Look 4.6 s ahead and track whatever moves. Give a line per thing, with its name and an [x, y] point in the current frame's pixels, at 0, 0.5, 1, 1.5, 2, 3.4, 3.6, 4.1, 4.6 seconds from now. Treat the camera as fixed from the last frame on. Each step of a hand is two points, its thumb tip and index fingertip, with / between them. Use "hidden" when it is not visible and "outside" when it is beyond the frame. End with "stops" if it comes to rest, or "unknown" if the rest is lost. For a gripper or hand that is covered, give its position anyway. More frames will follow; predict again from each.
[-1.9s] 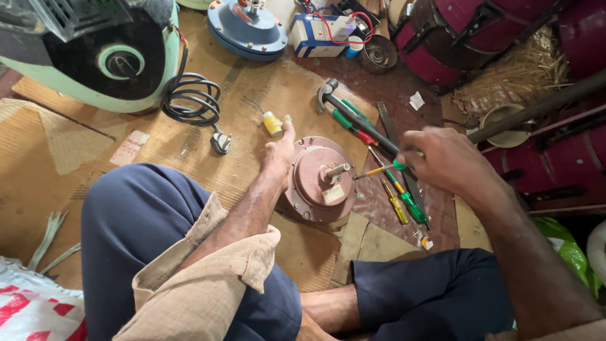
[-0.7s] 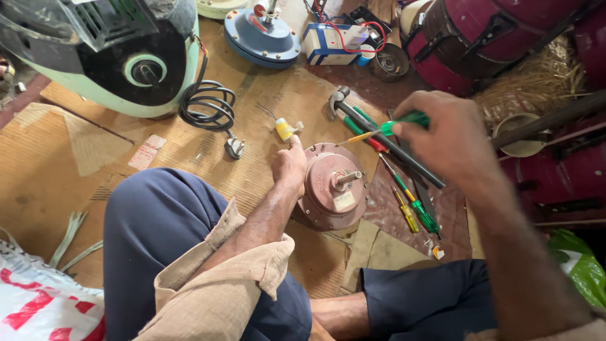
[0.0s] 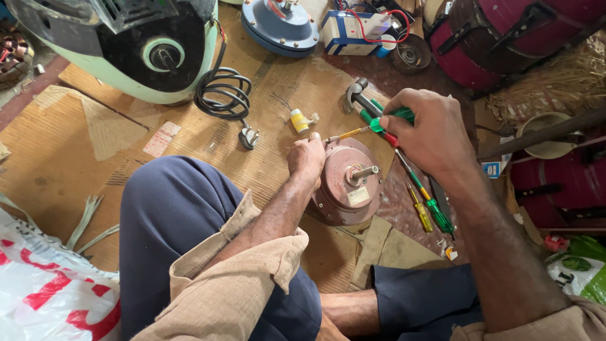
green-handled screwdriver with yellow shaft: [373, 126] [372, 125] [367, 115] [365, 117] [356, 119] [359, 121] [360, 115] [358, 116] [355, 114]
dusty pink ceiling fan motor: [345, 182] [344, 182] [346, 180] [355, 180] stops
left hand: [314, 127]/[319, 143] [314, 127]/[320, 143] [318, 128]/[318, 146] [329, 152]/[331, 154] [348, 172]/[330, 156] [350, 160]/[335, 147] stops
right hand: [382, 122]/[389, 111] [380, 122]/[386, 109] [413, 50]/[390, 77] [400, 52]/[381, 83] [382, 63]/[368, 95] [353, 107]/[369, 96] [361, 113]/[361, 95] [365, 115]/[353, 106] [362, 115]/[354, 102]

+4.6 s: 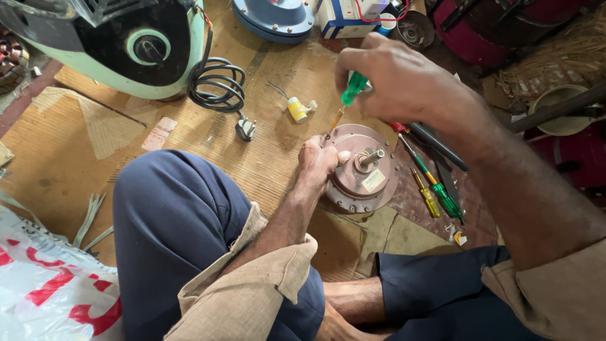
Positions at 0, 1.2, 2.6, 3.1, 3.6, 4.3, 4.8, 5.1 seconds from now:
green-handled screwdriver with yellow shaft: [348, 98] [464, 210] [463, 184] [449, 202] [442, 200] [457, 199] [469, 203] [471, 203]
left hand: [351, 151]/[335, 133] [342, 162]/[329, 145] [348, 157]/[324, 148] [349, 156]/[322, 146] [350, 155]/[321, 144] [349, 159]/[321, 156] [342, 157]/[322, 157] [318, 166]/[304, 158]
right hand: [356, 97]/[347, 85] [472, 205]/[490, 194] [486, 148]/[465, 166] [464, 191]/[475, 192] [458, 205]/[442, 192] [446, 202]/[455, 171] [471, 207]/[460, 189] [474, 209]/[470, 180]

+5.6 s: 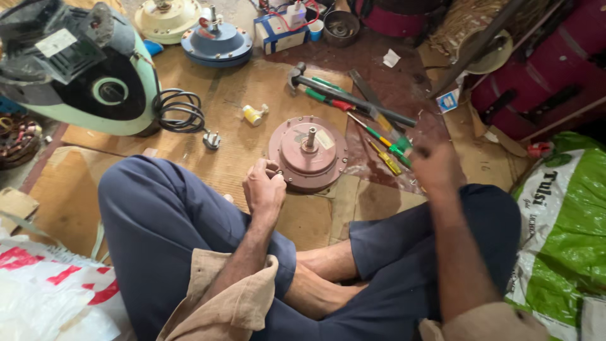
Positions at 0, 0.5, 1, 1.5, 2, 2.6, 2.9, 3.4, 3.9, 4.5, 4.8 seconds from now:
green-handled screwdriver with yellow shaft: [398, 139] [389, 146] [389, 146] [389, 146] [389, 146] [390, 146] [388, 146] [387, 159] [406, 131] [305, 75] [297, 80]
left hand: [275, 176]/[274, 167] [279, 174]/[278, 169] [282, 171]/[275, 172] [282, 168]/[273, 173] [280, 171]/[273, 176] [279, 169]/[270, 173] [280, 169]/[272, 172] [259, 145]/[255, 148] [294, 131]/[280, 131] [302, 146]/[280, 127] [305, 146]/[282, 131]
right hand: [407, 149]/[413, 141] [364, 161]/[364, 159] [346, 155]/[353, 158] [345, 155]/[353, 158] [346, 154]/[353, 157] [404, 157]/[414, 155] [404, 150]/[409, 140] [383, 161]/[408, 161] [425, 122]/[432, 115] [317, 60]/[325, 47] [308, 66]/[316, 55]

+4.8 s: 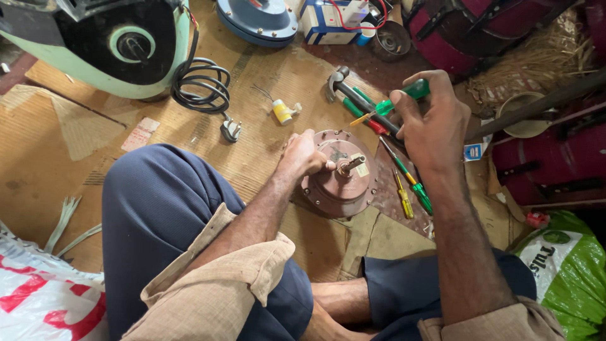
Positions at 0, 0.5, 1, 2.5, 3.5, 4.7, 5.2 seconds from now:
green-handled screwdriver with yellow shaft: [383, 108] [378, 108] [377, 109] [370, 105] [369, 98] [460, 194] [443, 185]
left hand: [337, 166]/[312, 139] [338, 166]/[311, 139] [338, 166]/[312, 139] [335, 131]/[342, 121] [338, 127]/[342, 119] [340, 129]/[347, 122] [340, 131]/[345, 125]
right hand: [396, 94]/[410, 85] [390, 94]/[404, 85] [388, 94]/[402, 87] [380, 97]/[381, 90] [369, 84]/[387, 71] [463, 189]/[484, 182] [446, 178]/[467, 173]

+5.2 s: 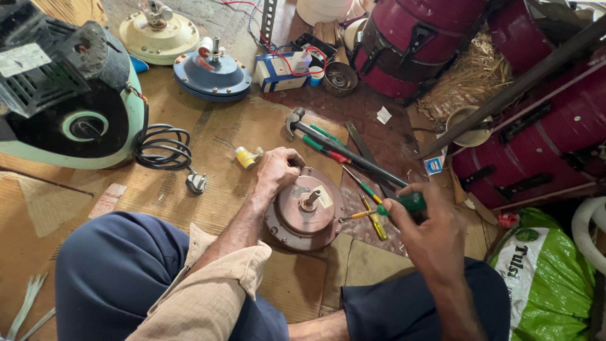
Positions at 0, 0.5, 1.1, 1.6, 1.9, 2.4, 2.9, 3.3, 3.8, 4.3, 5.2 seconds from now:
green-handled screwdriver with yellow shaft: [382, 209] [378, 209] [399, 224] [387, 243] stops
right hand: [389, 200]/[406, 193] [385, 213]/[393, 200] [403, 231]/[407, 224] [342, 216]/[351, 222] [341, 216]/[350, 223] [341, 215]/[349, 219] [341, 215]/[350, 220] [341, 215]/[350, 221] [341, 216]/[350, 219] [342, 216]/[348, 217] [344, 217]/[346, 213]

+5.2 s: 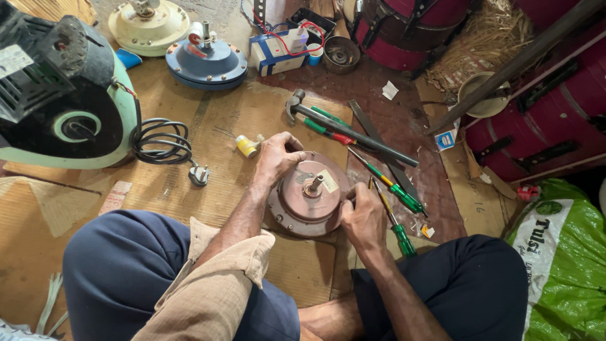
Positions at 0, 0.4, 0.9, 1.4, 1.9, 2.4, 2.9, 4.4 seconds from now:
left hand: [304, 155]/[300, 148] [304, 154]/[300, 147] [301, 142]/[298, 138] [301, 140]/[299, 137] [301, 141]/[299, 138] [294, 132]/[294, 125] [307, 129]/[306, 122] [279, 199]/[272, 188]
right hand: [350, 201]/[352, 196] [348, 199]/[353, 195] [350, 200]/[353, 193] [349, 200]/[352, 194] [352, 203]/[351, 194] [369, 203]/[366, 195] [340, 149]/[340, 145] [348, 228]/[347, 223]

